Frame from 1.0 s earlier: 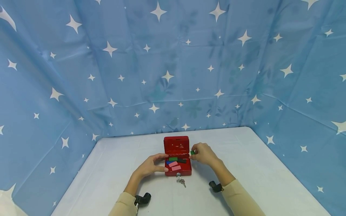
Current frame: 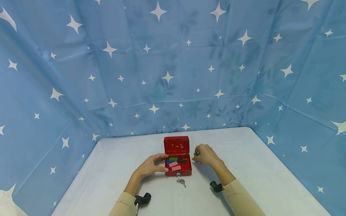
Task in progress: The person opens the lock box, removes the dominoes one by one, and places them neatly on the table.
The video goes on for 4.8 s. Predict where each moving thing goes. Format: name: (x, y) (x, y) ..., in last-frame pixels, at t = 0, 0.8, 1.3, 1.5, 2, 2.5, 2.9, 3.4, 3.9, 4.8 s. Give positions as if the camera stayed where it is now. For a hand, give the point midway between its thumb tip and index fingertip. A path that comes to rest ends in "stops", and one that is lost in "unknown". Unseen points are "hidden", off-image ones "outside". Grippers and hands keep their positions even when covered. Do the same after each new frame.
green domino: (196, 155) (196, 158) (196, 158) (196, 159) (196, 160) (196, 160) (196, 163) (196, 163) (196, 163) hidden
right hand: (196, 159) (196, 161) (196, 162) (196, 162) (197, 162) (196, 163) (195, 156) (192, 153) (186, 154) (182, 162)

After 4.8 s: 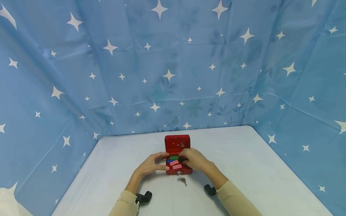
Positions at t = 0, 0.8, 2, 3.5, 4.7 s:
black domino: (183, 160) (182, 161) (183, 163) (184, 159) (188, 154)

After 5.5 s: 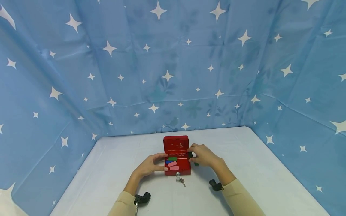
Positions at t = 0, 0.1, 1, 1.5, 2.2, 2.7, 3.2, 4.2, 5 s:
black domino: (190, 155) (191, 155) (194, 156) (196, 157) (199, 158) stops
right hand: (190, 157) (191, 157) (195, 159) (197, 159) (200, 162) stops

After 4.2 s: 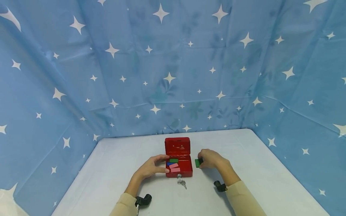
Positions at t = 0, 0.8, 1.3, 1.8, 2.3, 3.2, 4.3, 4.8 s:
right hand: (202, 165) (202, 165) (203, 165) (201, 161) (194, 156) (184, 156) (178, 163) (177, 163)

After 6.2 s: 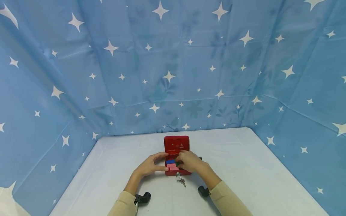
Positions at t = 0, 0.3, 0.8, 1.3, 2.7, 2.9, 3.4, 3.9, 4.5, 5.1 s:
green domino: (178, 163) (178, 162) (179, 163) (180, 163) (180, 162) (180, 161) (181, 158) (183, 158) (186, 156) (188, 157)
right hand: (179, 166) (178, 165) (179, 166) (180, 166) (181, 165) (181, 163) (182, 161) (184, 159) (187, 158) (189, 158)

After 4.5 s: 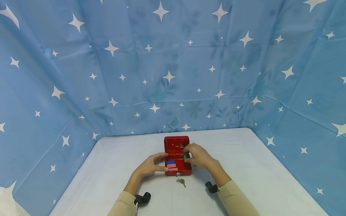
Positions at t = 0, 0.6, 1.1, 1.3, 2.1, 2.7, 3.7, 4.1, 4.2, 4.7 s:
green domino: (186, 157) (188, 157) (190, 156) (192, 156) (194, 155) (196, 155) (199, 156) (200, 157) stops
right hand: (187, 158) (189, 158) (192, 158) (193, 157) (195, 157) (198, 158) (201, 158) (202, 159) stops

